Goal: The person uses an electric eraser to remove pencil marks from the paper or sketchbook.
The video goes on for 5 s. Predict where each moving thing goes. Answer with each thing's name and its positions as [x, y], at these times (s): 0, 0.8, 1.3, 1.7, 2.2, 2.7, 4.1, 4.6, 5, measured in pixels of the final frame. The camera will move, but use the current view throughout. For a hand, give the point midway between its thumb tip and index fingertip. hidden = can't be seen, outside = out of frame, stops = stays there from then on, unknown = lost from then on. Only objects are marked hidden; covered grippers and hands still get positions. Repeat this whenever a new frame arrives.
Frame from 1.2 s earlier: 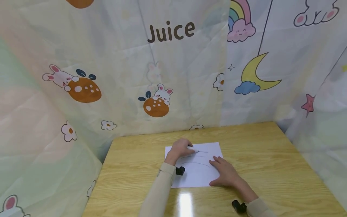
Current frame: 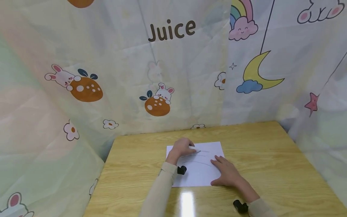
left hand: [197, 150] [199, 150] [198, 151] [199, 150] [201, 151] [201, 151] [203, 150] stops

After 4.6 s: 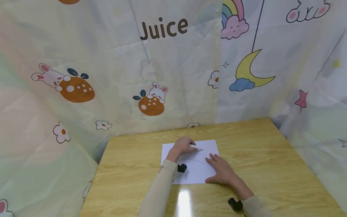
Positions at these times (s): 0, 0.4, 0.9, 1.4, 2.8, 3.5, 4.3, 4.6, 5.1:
white pen-shaped electric eraser: [194, 146] [194, 146] [196, 147] [195, 147] [168, 155] [166, 155] [169, 155] stops
left hand: [199, 149] [199, 149] [200, 150] [200, 150] [172, 157] stops

